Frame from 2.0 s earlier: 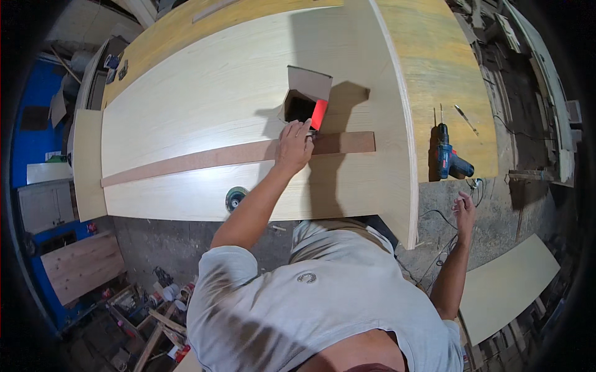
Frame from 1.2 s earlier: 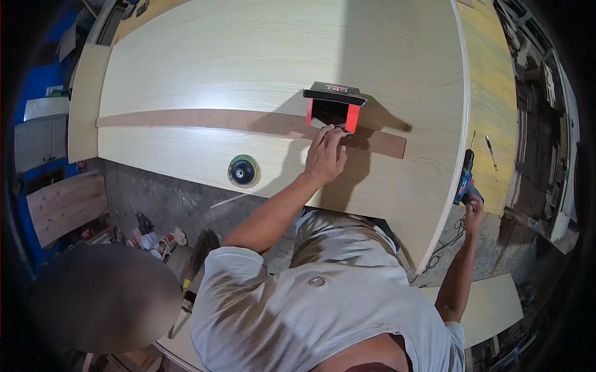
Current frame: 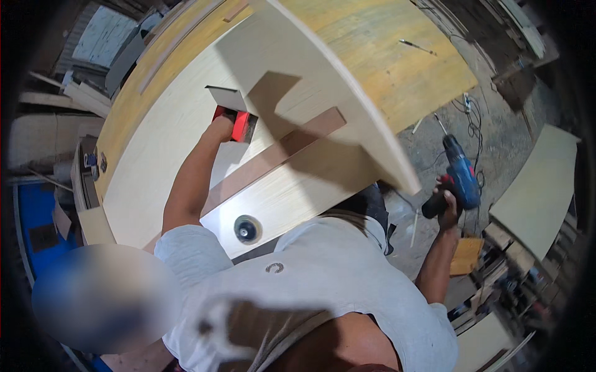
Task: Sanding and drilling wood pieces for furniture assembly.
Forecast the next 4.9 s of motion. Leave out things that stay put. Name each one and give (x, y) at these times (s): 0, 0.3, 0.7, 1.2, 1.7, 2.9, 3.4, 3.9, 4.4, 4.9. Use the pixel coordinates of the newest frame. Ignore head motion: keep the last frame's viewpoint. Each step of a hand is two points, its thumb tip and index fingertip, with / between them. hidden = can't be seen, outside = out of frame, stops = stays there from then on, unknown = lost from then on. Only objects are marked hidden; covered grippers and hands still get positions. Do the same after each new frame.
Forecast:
blue cordless drill: (459, 179) (420, 257) (390, 251) (375, 233) (326, 214) (312, 219) (362, 227) (340, 223) (324, 223) (320, 218)
red and black screw box: (235, 120) (234, 119) (242, 121) (219, 138) stops
metal twist drill bit: (441, 125) (414, 213) (353, 202) (314, 179) (268, 150) (263, 152) (307, 158) stops
orange countersink bit: hidden hidden hidden hidden (290, 156) hidden (284, 161) (281, 166) (285, 177) (279, 176)
left hand: (242, 130)/(238, 124) (239, 130)/(240, 123) (253, 121)/(259, 121) (196, 125)/(199, 126) (287, 162)/(290, 155) (280, 147)/(292, 161) (285, 167)/(283, 157) (280, 164)/(282, 162) (273, 167)/(284, 172) (267, 164)/(282, 170)
right hand: (447, 193)/(448, 175) (409, 263)/(415, 245) (377, 263)/(385, 246) (362, 254)/(390, 204) (311, 228)/(335, 192) (308, 232)/(307, 205) (351, 230)/(368, 213) (330, 235)/(341, 206) (317, 237)/(327, 206) (309, 234)/(328, 213)

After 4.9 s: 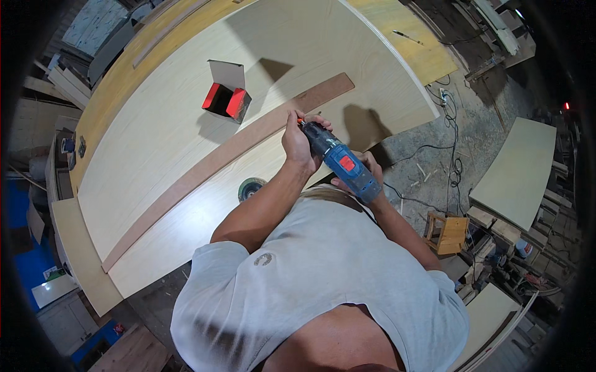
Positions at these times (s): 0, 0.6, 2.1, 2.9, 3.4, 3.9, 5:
blue cordless drill: (344, 163) (340, 172) (364, 64) (361, 65) (364, 66) (363, 66) (295, 92)
orange countersink bit: (301, 122) (300, 115) (331, 76) (330, 76) (331, 77) (331, 76) (265, 112)
left hand: (289, 110)/(304, 116) (302, 111)/(312, 121) (264, 143)/(250, 124) (263, 145)/(251, 126) (262, 148)/(251, 126) (262, 146)/(249, 126) (185, 161)/(183, 164)
right hand: (333, 182)/(350, 158) (335, 178)/(342, 146) (355, 71)/(358, 73) (353, 74)/(358, 77) (355, 76)/(361, 79) (353, 75)/(359, 82) (292, 110)/(298, 106)

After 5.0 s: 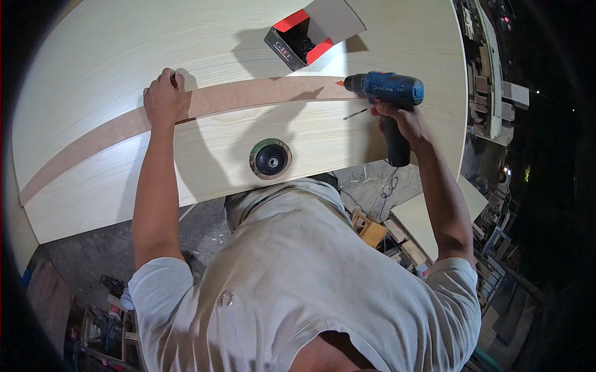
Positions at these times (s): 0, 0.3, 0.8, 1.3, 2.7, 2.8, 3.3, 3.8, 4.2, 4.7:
blue cordless drill: (389, 94) (379, 95) (374, 103) (375, 101) (285, 86) (278, 88) (267, 90) (267, 97) (251, 84) (189, 113)
orange countersink bit: (340, 83) (330, 85) (327, 87) (325, 85) (227, 95) (221, 97) (219, 96) (220, 97) (209, 101) (144, 118)
left hand: (179, 73)/(172, 76) (180, 74)/(173, 78) (180, 78)/(174, 81) (179, 80)/(173, 86) (122, 84)/(120, 93) (121, 86)/(119, 94) (122, 86)/(121, 94) (125, 87)/(123, 95) (121, 83)/(121, 90) (109, 88)/(115, 88)
right hand: (378, 108)/(377, 103) (368, 110)/(366, 105) (366, 120)/(363, 87) (369, 119)/(362, 83) (281, 117)/(275, 97) (274, 118)/(268, 98) (268, 115)/(251, 74) (269, 112)/(242, 83) (252, 110)/(239, 86) (185, 146)/(183, 122)

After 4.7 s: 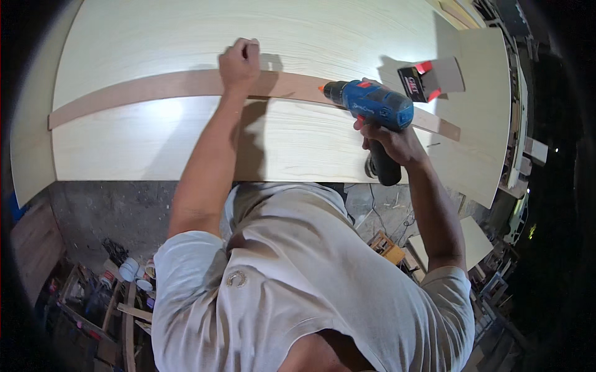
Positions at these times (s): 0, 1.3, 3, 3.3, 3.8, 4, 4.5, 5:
blue cordless drill: (375, 106) (321, 108) (205, 83) (190, 92) (215, 77) (201, 74) (121, 94) (105, 98)
orange countersink bit: (320, 88) (281, 84) (181, 80) (177, 81) (183, 82) (168, 84) (108, 98) (104, 96)
left hand: (256, 41)/(252, 46) (169, 60)/(164, 67) (120, 77)/(121, 79) (120, 79)/(121, 80) (118, 76)/(117, 79) (119, 72)/(117, 76) (91, 83)/(91, 84) (87, 84)/(91, 87)
right hand: (365, 128)/(360, 109) (317, 133)/(312, 84) (193, 108)/(206, 72) (191, 114)/(189, 67) (205, 105)/(216, 96) (190, 104)/(201, 91) (115, 118)/(123, 102) (100, 120)/(111, 83)

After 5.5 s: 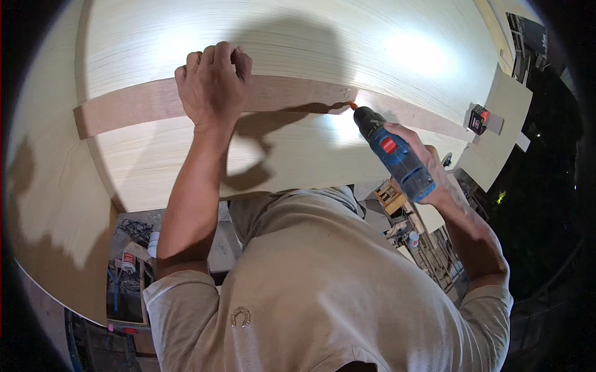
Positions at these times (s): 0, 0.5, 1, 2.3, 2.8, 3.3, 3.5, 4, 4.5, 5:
blue cordless drill: (397, 156) (401, 139) (365, 146) (273, 136) (203, 108) (64, 123) (65, 122) (68, 130) (71, 153) (263, 239)
orange countersink bit: (353, 106) (353, 119) (277, 115) (202, 100) (105, 105) (65, 154) hidden hidden hidden (135, 193)
left hand: (237, 52)/(228, 58) (230, 41)/(215, 45) (137, 55)/(132, 56) (141, 53)/(137, 61) (185, 53)/(181, 53) (195, 58)/(187, 32) (180, 61)/(169, 35) (201, 57)/(189, 30) (223, 52)/(204, 24) (198, 59)/(191, 58)
right hand: (391, 173)/(389, 124) (399, 167)/(392, 116) (348, 177)/(346, 124) (283, 166)/(231, 95) (219, 191)/(185, 94) (83, 157)/(89, 134) (84, 157)/(91, 134) (82, 163)/(72, 129) (91, 182)/(58, 142) (247, 254)/(238, 201)

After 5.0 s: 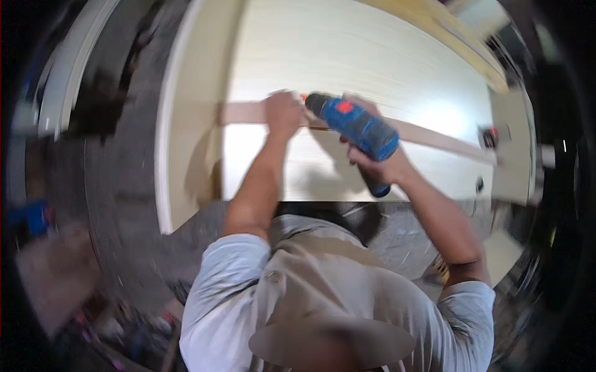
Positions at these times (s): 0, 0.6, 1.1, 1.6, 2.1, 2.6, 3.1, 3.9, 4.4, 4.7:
blue cordless drill: (358, 128) (414, 273) (458, 252) (465, 259) (506, 222) (505, 204) (503, 192) (505, 135) (499, 82) (490, 46)
round black sanding disc: (480, 185) (480, 185) (480, 185) (493, 205) (516, 204) (527, 179) (527, 159) (521, 112) (516, 89) (516, 89)
orange countersink bit: (304, 97) (420, 253) (463, 236) (492, 221) (508, 212) hidden hidden hidden hidden hidden
left hand: (297, 104)/(291, 106) (358, 129)/(350, 129) (466, 174)/(467, 169) (485, 197)/(482, 194) (508, 197)/(505, 196) (520, 171)/(517, 170) (518, 152)/(514, 151) (503, 106)/(501, 107) (497, 94)/(496, 96) (494, 69)/(493, 73)
right hand: (349, 151)/(347, 103) (406, 276)/(417, 268) (453, 252)/(464, 247) (464, 257)/(463, 257) (505, 223)/(505, 221) (484, 226)/(483, 226) (503, 189)/(502, 188) (501, 138)/(501, 136) (499, 81)/(498, 79) (491, 47)/(489, 45)

